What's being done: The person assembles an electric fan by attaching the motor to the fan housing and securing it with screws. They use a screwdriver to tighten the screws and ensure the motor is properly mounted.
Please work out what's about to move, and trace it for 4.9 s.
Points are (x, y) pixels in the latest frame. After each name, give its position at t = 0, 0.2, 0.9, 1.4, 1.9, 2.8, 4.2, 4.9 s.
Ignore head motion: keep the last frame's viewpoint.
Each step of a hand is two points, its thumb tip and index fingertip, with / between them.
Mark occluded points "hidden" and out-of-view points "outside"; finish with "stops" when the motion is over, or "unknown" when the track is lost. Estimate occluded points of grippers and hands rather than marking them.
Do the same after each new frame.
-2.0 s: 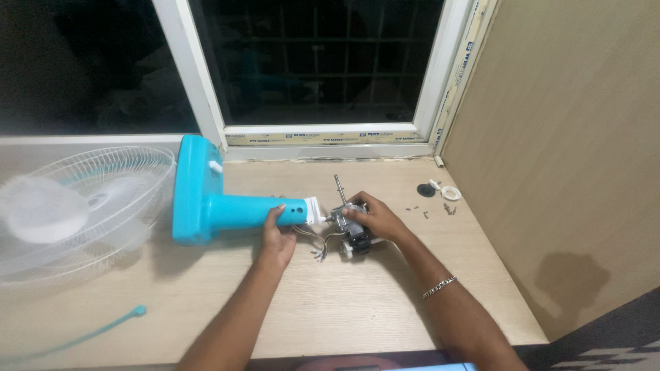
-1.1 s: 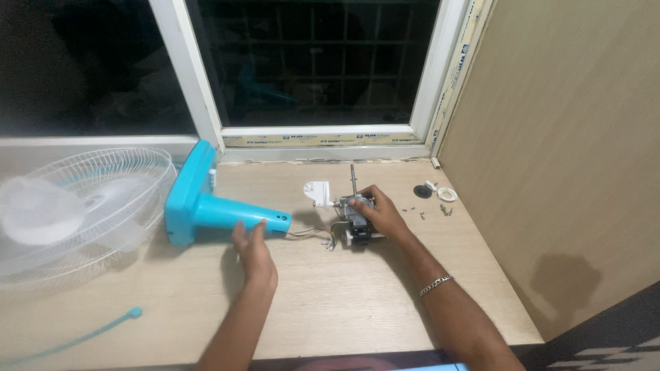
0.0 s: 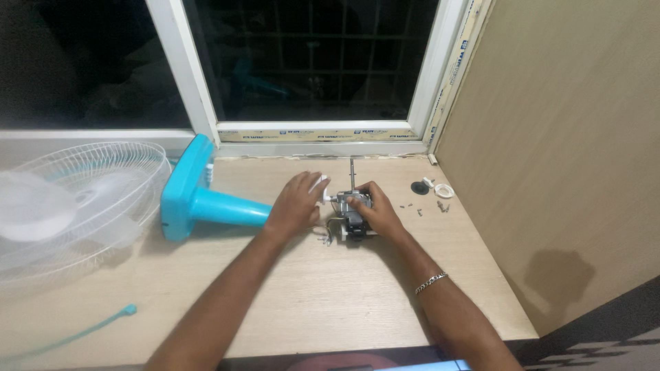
fan motor with white bracket: (354, 212) (354, 212) (351, 210) (351, 209) (352, 201) (351, 208) (339, 225) (342, 223)
left hand: (317, 214)/(323, 180) (318, 201)/(316, 169) (311, 192)/(313, 180) (308, 192)/(309, 183) (307, 188)/(307, 183) (319, 204)/(311, 192) (279, 239)/(268, 237) (265, 208)/(265, 212)
right hand: (348, 199)/(355, 193) (349, 200)/(356, 193) (346, 195)/(355, 191) (348, 193)/(357, 189) (343, 196)/(358, 183) (351, 189)/(357, 184) (331, 208)/(340, 204) (335, 208)/(345, 202)

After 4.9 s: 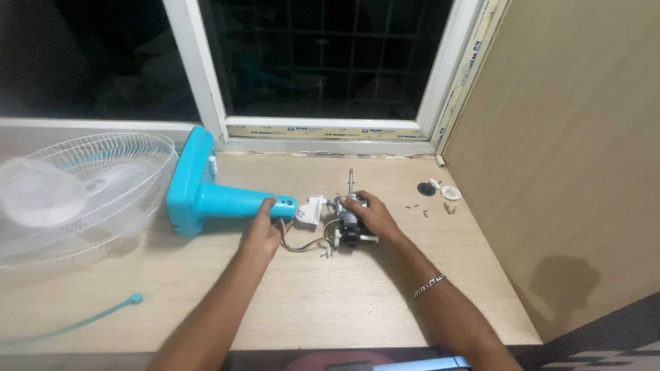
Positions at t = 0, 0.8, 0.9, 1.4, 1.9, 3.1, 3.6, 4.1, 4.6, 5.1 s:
turquoise fan base and stand: (211, 199) (221, 197) (226, 197) (225, 200) (225, 199) (221, 205) (223, 210) (223, 210) (223, 210) (230, 207)
left hand: (274, 200)/(274, 203) (283, 200)/(286, 189) (288, 203)/(292, 192) (288, 206)/(284, 192) (290, 205)/(293, 194) (286, 210)/(292, 201) (291, 214)/(288, 202) (292, 212)/(295, 204) (292, 213)/(294, 206) (294, 214)/(300, 204)

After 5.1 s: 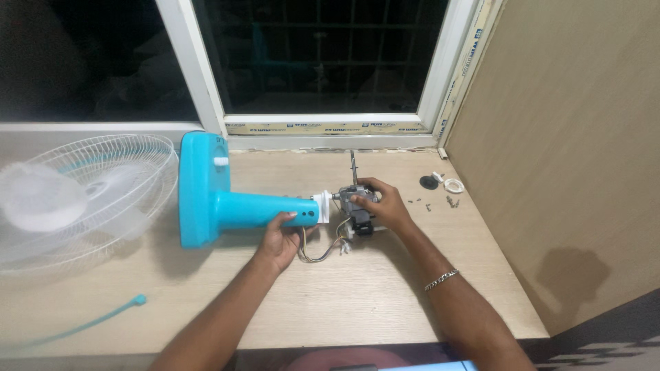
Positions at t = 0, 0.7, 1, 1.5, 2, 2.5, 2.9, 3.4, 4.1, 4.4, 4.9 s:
right hand: (351, 200)/(356, 183) (355, 198)/(359, 182) (356, 195)/(360, 181) (353, 199)/(355, 184) (361, 186)/(360, 174) (357, 189)/(353, 182) (361, 183)/(354, 188) (365, 184)/(358, 186) (447, 188)/(449, 183) (439, 184)/(440, 177) (435, 178)/(431, 171)

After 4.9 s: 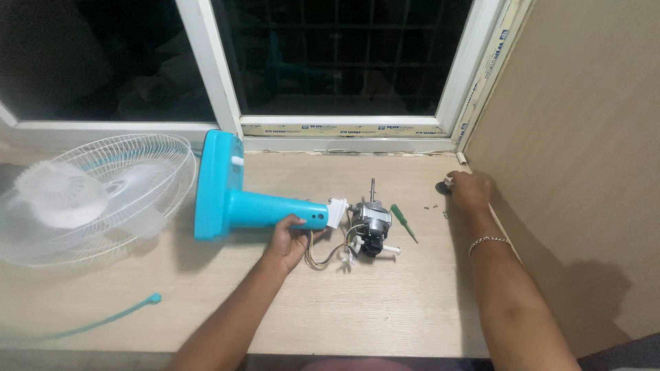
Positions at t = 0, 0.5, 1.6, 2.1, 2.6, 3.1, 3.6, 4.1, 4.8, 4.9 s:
white wing-knob bolt: (449, 181) (396, 158) hidden (315, 217) stops
right hand: (454, 183)/(450, 176) (394, 161)/(392, 150) (320, 228)/(311, 207) (319, 223)/(319, 209) (312, 224)/(327, 208) (310, 230)/(323, 211) (311, 235)/(328, 220) (312, 233)/(325, 217) (317, 226)/(331, 208) (314, 228)/(333, 221)

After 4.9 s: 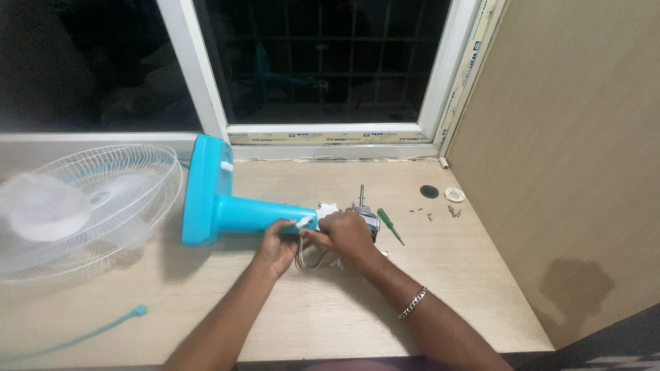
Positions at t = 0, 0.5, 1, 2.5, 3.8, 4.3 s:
left hand: (291, 222)/(295, 216) (278, 208)/(292, 208) (277, 208)/(293, 209) (283, 209)/(292, 209) stops
right hand: (300, 235)/(319, 228) (300, 238)/(320, 231) (300, 246)/(305, 215) (302, 237)/(314, 227) (303, 234)/(309, 226) (307, 228)/(305, 216)

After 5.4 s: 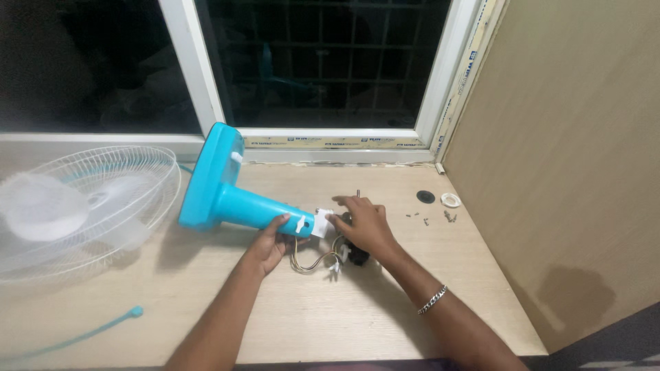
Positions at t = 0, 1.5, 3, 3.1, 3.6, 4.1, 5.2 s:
fan motor with white bracket: (354, 239) (355, 235) (355, 236) (355, 236) (355, 237) (355, 236) (355, 221)
right hand: (329, 217)/(336, 203) (325, 251)/(327, 212) (321, 242)/(328, 211) stops

